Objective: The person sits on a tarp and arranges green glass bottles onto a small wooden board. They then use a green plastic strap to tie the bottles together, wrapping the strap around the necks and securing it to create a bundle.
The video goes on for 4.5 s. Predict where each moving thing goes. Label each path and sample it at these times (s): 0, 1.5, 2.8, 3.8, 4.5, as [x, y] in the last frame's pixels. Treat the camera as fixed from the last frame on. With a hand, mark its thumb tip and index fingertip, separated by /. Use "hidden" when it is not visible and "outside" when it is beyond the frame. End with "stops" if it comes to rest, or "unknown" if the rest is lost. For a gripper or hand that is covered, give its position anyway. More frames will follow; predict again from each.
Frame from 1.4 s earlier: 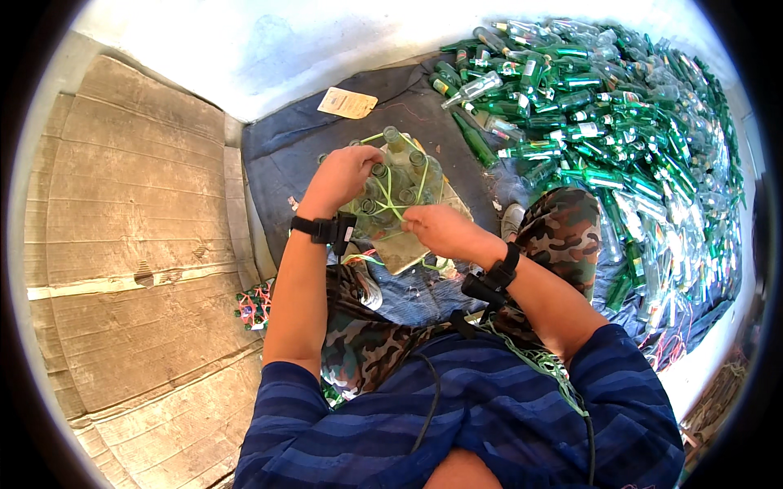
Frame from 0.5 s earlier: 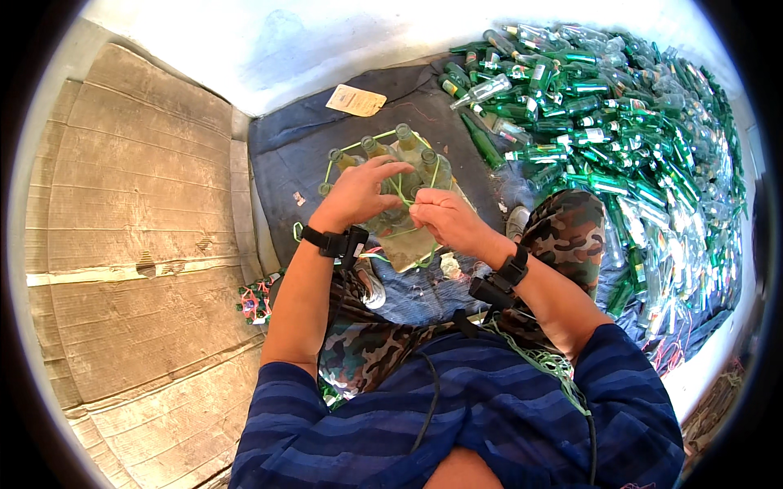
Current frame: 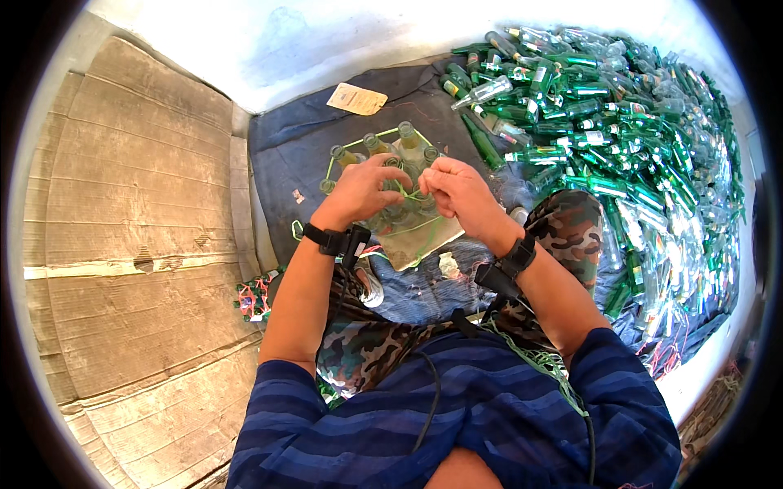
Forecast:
green plastic strap: [414, 196] [432, 178] [422, 181] [393, 186] [395, 201]
left hand: [399, 201]/[404, 181] [409, 196]/[405, 188] [396, 183]/[396, 167] [370, 193]/[335, 169] [367, 191]/[372, 174]
right hand: [427, 173]/[429, 188] [442, 184]/[442, 180] [435, 171]/[435, 143] [443, 179]/[435, 154] [415, 212]/[424, 185]

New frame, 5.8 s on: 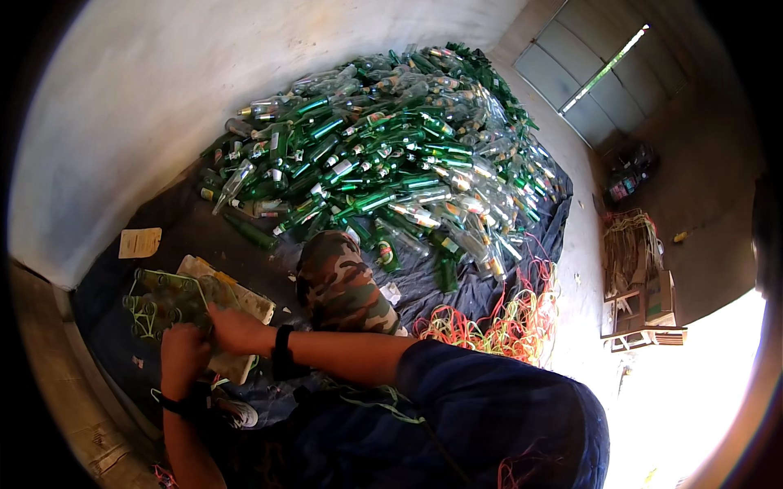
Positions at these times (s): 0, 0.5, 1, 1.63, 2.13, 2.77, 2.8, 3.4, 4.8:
green plastic strap: [181, 317] [199, 320] [207, 332] [200, 336] [195, 340] [194, 336] [195, 336] [196, 336] [202, 336]
left hand: [201, 346]/[201, 344] [197, 343]/[194, 341] [196, 331]/[188, 333] [179, 340]/[175, 335] [168, 327]/[165, 323] [160, 314]/[164, 306] [160, 313]/[164, 305] [168, 303]/[170, 299] [202, 345]/[188, 305]
right hand: [222, 333]/[215, 311] [222, 327]/[223, 317] [226, 333]/[233, 330] [225, 337]/[235, 335] [222, 353]/[229, 352] [218, 349]/[224, 349] [218, 349]/[224, 349] [217, 345]/[221, 345] [215, 340]/[221, 347]

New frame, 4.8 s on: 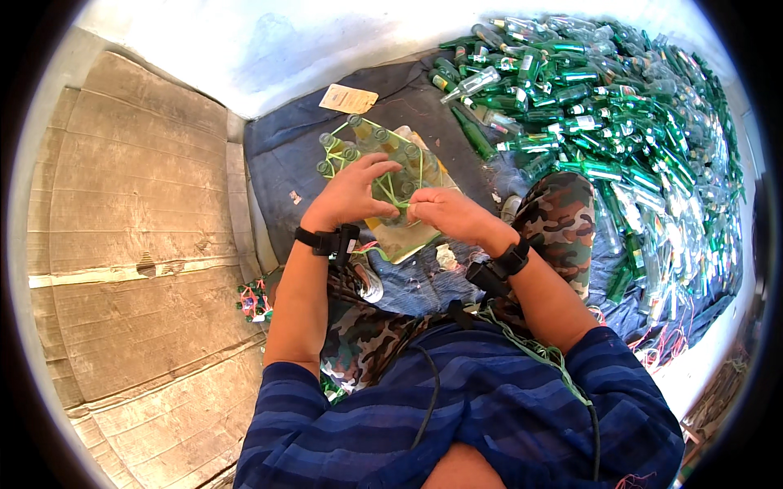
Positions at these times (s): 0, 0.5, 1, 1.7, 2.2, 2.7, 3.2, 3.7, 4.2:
green plastic strap: [398, 202] [391, 198] [397, 199] [415, 182] [414, 173] [427, 172] [426, 173] [427, 172] [410, 178]
left hand: [391, 210]/[397, 168] [391, 208]/[397, 168] [397, 206]/[400, 173] [408, 202]/[401, 189] [405, 197]/[399, 191] [406, 197]/[399, 190] [405, 197]/[398, 191] [404, 198]/[397, 190] [403, 196]/[396, 177]
right hand: [412, 213]/[411, 222] [400, 213]/[403, 227] [405, 211]/[420, 222] [416, 148]/[425, 160] [422, 143]/[431, 157] [439, 159]/[443, 160] [435, 165]/[439, 170] [436, 167]/[429, 148] [420, 165]/[411, 144]

